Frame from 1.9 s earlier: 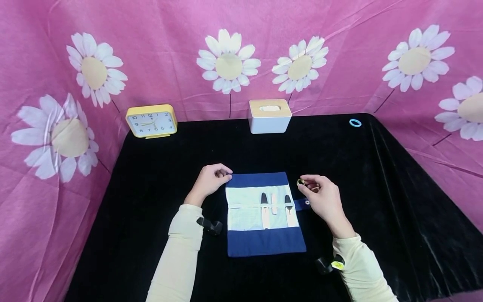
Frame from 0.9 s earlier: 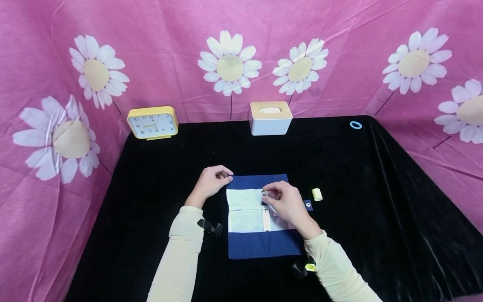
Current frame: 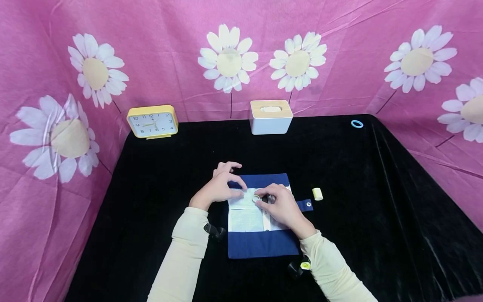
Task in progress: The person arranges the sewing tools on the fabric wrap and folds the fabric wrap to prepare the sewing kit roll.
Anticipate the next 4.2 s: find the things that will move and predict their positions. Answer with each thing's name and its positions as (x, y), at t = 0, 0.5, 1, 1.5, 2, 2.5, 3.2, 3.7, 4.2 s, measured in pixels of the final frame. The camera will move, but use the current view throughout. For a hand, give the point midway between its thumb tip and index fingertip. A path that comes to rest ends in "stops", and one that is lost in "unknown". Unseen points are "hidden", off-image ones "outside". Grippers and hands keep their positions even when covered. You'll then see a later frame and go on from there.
left hand: (249, 194) (253, 206) (255, 208) (255, 210) (254, 210) (254, 210) (255, 210) (251, 209) (239, 207)
right hand: (260, 200) (260, 199) (260, 199) (260, 199) (260, 201) (258, 207) (259, 209) (261, 207) (291, 190)

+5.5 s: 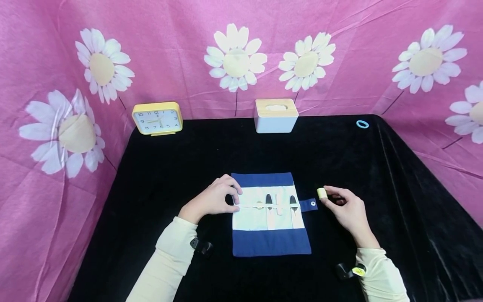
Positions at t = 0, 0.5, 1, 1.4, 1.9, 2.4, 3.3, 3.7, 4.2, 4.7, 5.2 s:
yellow thread spool: (322, 193) (322, 193) (304, 183) (263, 189) (245, 195) (243, 196) stops
right hand: (331, 194) (332, 193) (312, 186) (270, 192) (251, 198) (249, 195) stops

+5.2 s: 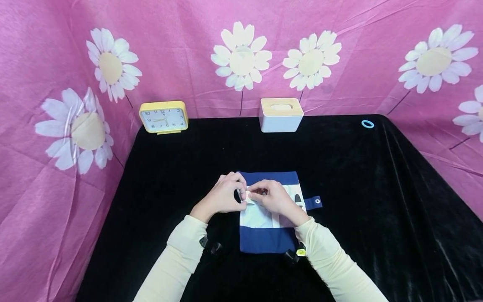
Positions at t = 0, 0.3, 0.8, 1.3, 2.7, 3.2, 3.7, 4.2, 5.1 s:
yellow thread spool: (248, 195) (248, 196) (247, 197) (248, 200) (251, 203) (251, 203) (251, 203) (251, 204) (249, 207)
left hand: (248, 205) (247, 204) (247, 203) (246, 205) (229, 171) (250, 177) (263, 176) (271, 177) (267, 172)
right hand: (253, 195) (254, 197) (252, 203) (253, 205) (343, 175) (332, 205) (313, 236) (313, 238) (317, 225)

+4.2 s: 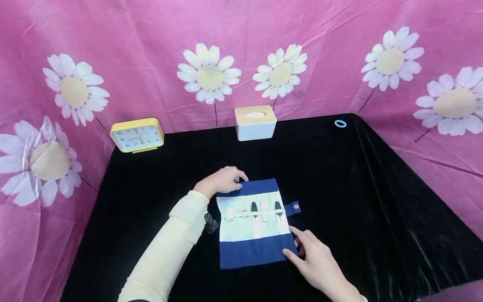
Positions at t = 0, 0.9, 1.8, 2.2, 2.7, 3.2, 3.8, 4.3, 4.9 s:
navy and mint fabric wrap: (254, 222) (251, 220) (242, 216) (249, 216) (249, 218) (248, 219) (247, 214) (247, 209) (246, 208)
small metal ring thimble: (244, 214) (241, 213) (235, 220) (244, 225) (245, 226) (244, 226) (244, 225) hidden hidden
yellow thread spool: (229, 215) (227, 218) (229, 234) (246, 240) (247, 240) (247, 241) (246, 235) hidden hidden
left hand: (249, 185) (244, 181) (213, 199) (216, 220) (213, 224) (223, 263) (222, 243) (219, 219) (221, 212)
right hand: (292, 243) (293, 230) (281, 193) (274, 178) (278, 184) (287, 237) (290, 229) (286, 208) (282, 204)

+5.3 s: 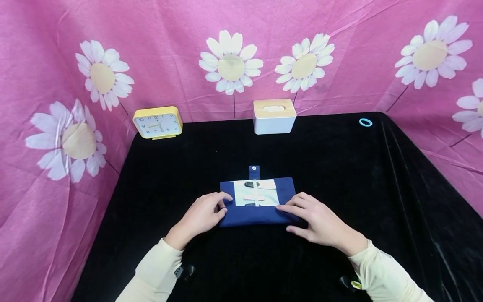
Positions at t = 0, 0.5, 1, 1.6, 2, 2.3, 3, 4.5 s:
left hand: (233, 207) (245, 228) (241, 219) (242, 215) (238, 207) (236, 202) (234, 197) (236, 196)
right hand: (289, 220) (289, 219) (291, 212) (295, 204) (293, 199) (291, 195) (268, 182) (262, 206)

